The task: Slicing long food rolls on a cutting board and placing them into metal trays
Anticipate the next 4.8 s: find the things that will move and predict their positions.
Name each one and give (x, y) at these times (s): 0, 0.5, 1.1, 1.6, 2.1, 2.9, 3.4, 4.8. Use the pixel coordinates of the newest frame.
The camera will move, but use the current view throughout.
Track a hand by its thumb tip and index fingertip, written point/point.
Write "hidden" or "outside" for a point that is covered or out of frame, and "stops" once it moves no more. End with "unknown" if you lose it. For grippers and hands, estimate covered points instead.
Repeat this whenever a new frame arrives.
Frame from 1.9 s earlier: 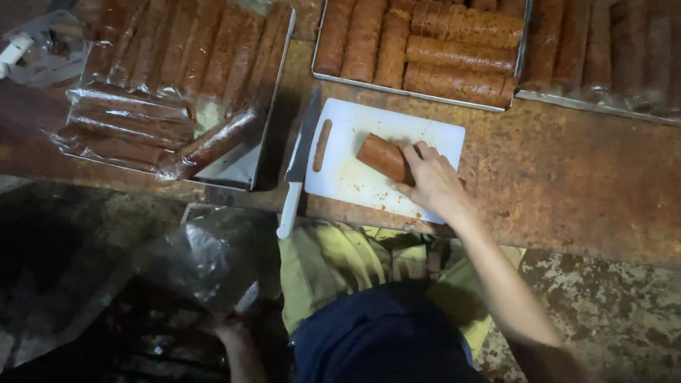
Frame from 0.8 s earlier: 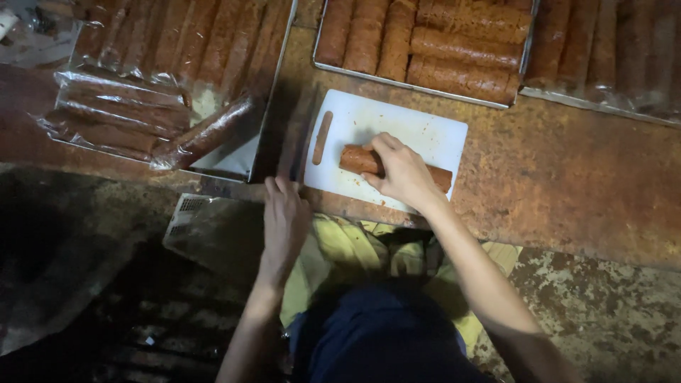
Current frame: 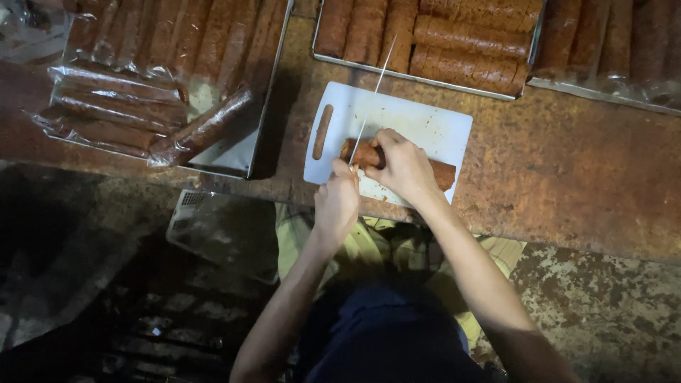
white-handled knife: (364, 122) (338, 195) (382, 120) (360, 175) (359, 180) (372, 184) (375, 178) (408, 163)
left hand: (357, 176)/(346, 177) (322, 256)/(316, 236) (379, 175)/(359, 165) (352, 223)/(337, 221) (350, 246)/(344, 239) (362, 233)/(350, 232) (365, 229)/(348, 234) (394, 210)/(378, 205)
right hand: (363, 173)/(376, 149) (368, 167)/(376, 146) (382, 175)/(391, 150) (381, 174)/(391, 152) (393, 184)/(400, 158) (394, 179)/(406, 158) (410, 189)/(416, 158) (420, 191)/(430, 164)

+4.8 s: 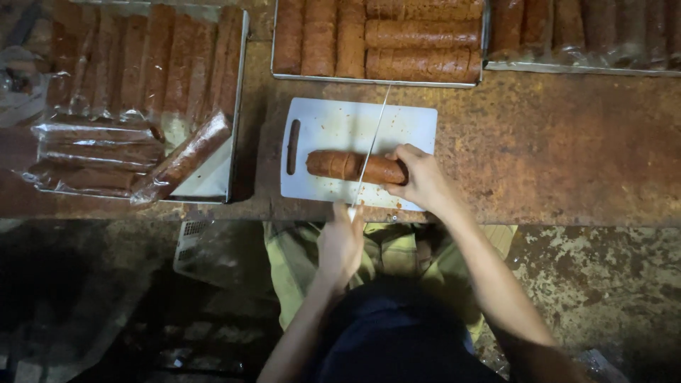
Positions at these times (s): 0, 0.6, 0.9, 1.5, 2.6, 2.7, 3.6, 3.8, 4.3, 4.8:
white-handled knife: (366, 165) (369, 176) (349, 228) (397, 136) (371, 194) (392, 165) (370, 227) (367, 235) (425, 153) (406, 183)
left hand: (360, 212)/(348, 210) (360, 224)/(348, 226) (340, 277)/(332, 278) (387, 193)/(371, 186) (368, 234)/(352, 231) (384, 212)/(369, 212) (364, 270)/(361, 284) (358, 277)/(351, 275) (409, 207)/(395, 204) (395, 227)/(382, 223)
right hand: (385, 190)/(390, 162) (388, 184)/(395, 162) (386, 189)/(397, 163) (400, 193)/(408, 167) (407, 195)/(412, 169) (405, 195)/(412, 170) (409, 181)/(426, 173) (417, 190)/(424, 168) (419, 191)/(426, 167) (418, 193)/(423, 176)

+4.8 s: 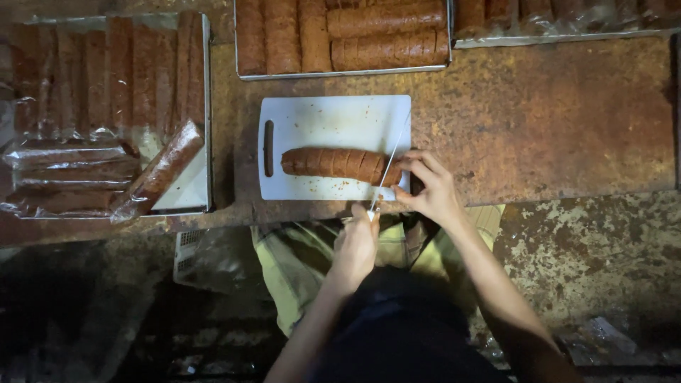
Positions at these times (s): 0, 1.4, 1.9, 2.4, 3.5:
reddish-brown food roll: (342, 164) (331, 157) (311, 30) outside outside
white-handled knife: (384, 176) (238, 158) (238, 158) (238, 158) hidden
metal tray of sliced rolls: (342, 28) (342, 28) (342, 28) (342, 28) outside
left hand: (376, 221)/(364, 218) (322, 180)/(311, 136) unknown
right hand: (394, 185)/(397, 168) (372, 187)/(370, 146) unknown

